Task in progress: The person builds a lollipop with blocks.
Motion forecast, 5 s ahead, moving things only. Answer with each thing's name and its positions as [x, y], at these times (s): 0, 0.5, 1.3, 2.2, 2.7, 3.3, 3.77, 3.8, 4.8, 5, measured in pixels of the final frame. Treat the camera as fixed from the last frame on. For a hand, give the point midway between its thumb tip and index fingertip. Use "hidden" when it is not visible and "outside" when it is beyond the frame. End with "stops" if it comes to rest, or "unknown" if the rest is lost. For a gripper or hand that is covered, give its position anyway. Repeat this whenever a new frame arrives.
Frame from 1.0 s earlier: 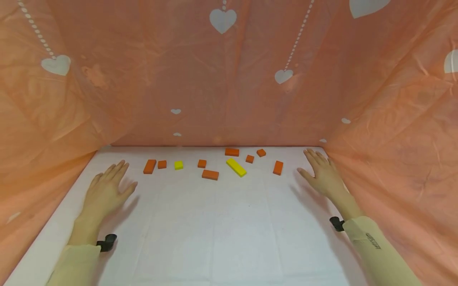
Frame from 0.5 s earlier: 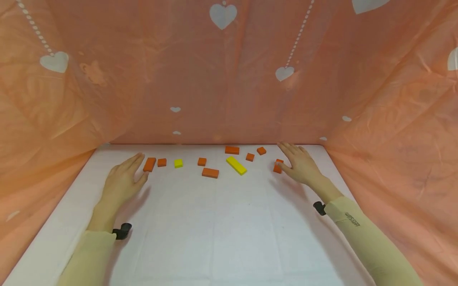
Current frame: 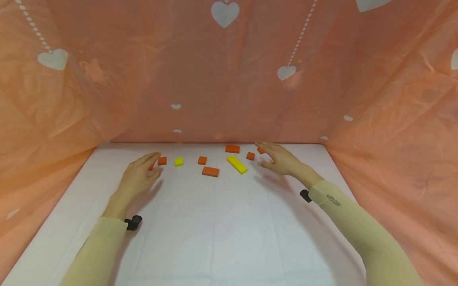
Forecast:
long yellow block: [237, 164] [237, 164] [237, 164] [236, 164] [236, 165] [234, 166] [231, 180] [231, 182] [225, 213] [225, 216]
small yellow square block: [179, 161] [179, 161] [179, 161] [180, 161] [179, 161] [179, 163] [179, 164] [179, 164] [190, 166] [196, 167]
left hand: [158, 162] [168, 162] [176, 164] [176, 164] [174, 164] [175, 164] [174, 165] [174, 165] [186, 169] [191, 170]
right hand: [255, 154] [242, 159] [233, 164] [232, 167] [232, 167] [230, 169] [226, 185] [226, 186] [220, 218] [220, 221]

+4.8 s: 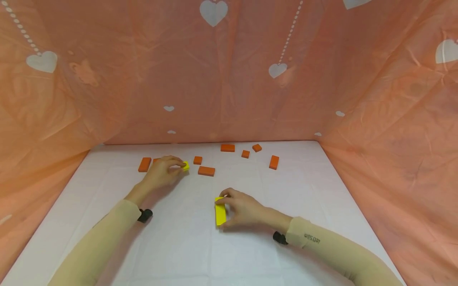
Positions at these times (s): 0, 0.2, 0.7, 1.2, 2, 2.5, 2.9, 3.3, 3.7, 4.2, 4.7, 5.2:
small yellow square block: [185, 166] [191, 167] [202, 171] [211, 180] [220, 196] stops
left hand: [181, 169] [186, 170] [197, 175] [206, 185] [217, 200] [218, 200] [217, 201] [217, 202] [216, 203] [217, 202] [216, 204] [218, 219]
right hand: [215, 217] [215, 220] [216, 224] [216, 226] [222, 235] [221, 234] [221, 235] [221, 235] [221, 235] [221, 235] [232, 206] [253, 165]

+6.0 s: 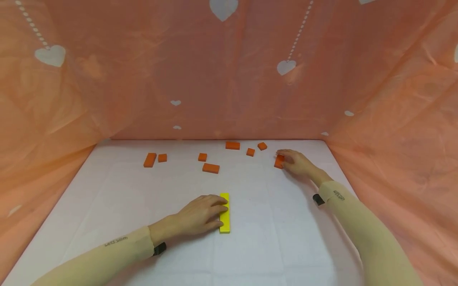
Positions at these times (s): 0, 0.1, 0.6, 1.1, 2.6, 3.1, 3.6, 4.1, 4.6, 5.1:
orange rectangular block: [279, 161] [280, 161] [280, 164] [277, 166] [230, 184] [224, 188] stops
right hand: [277, 158] [277, 159] [279, 162] [277, 165] [229, 185] [224, 190] [224, 190] [224, 189] [227, 195] [226, 200]

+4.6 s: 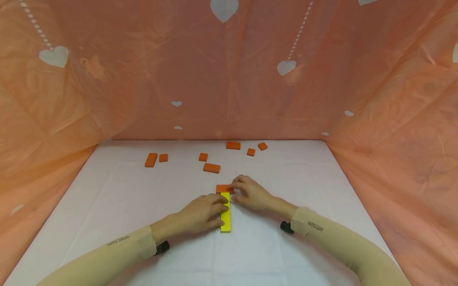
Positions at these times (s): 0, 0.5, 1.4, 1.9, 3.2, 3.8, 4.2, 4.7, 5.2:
small orange square block: [164, 158] [164, 158] [164, 158] [164, 158] [164, 158] [179, 155] [198, 160] [215, 173] [219, 179]
left hand: [223, 218] [223, 219] [187, 173] [160, 158] [159, 160] [175, 157] [194, 164] [211, 176] [216, 182]
right hand: [227, 194] [226, 200] [225, 204] stops

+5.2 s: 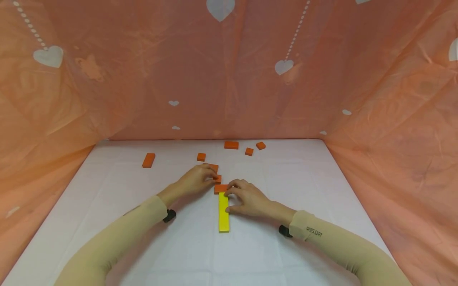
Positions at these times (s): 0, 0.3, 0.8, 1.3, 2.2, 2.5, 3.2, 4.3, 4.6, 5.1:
small orange square block: [260, 145] [260, 145] [260, 145] [260, 145] [260, 145] [260, 145] [260, 145] [261, 147] [263, 151] [263, 158]
left hand: [214, 182] [214, 182] [216, 182] [216, 182] [216, 183] [215, 182] [223, 203] [223, 207] stops
right hand: [223, 204] [223, 204] [223, 205] [223, 205] [223, 205] [223, 205] [250, 162] [259, 148] [261, 151] [261, 159]

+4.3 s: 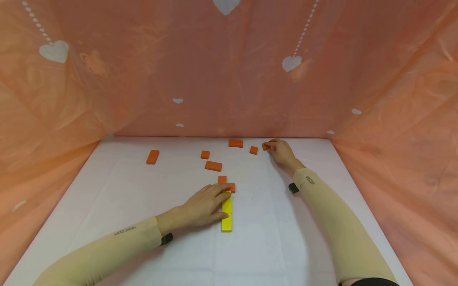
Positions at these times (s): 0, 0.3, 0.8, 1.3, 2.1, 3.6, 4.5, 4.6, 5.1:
small orange square block: [266, 146] [269, 150] [268, 158] [246, 170] [233, 179] stops
right hand: [264, 146] [266, 150] [266, 158] [244, 172] [231, 179] [229, 179] [229, 179] [228, 180] [229, 185]

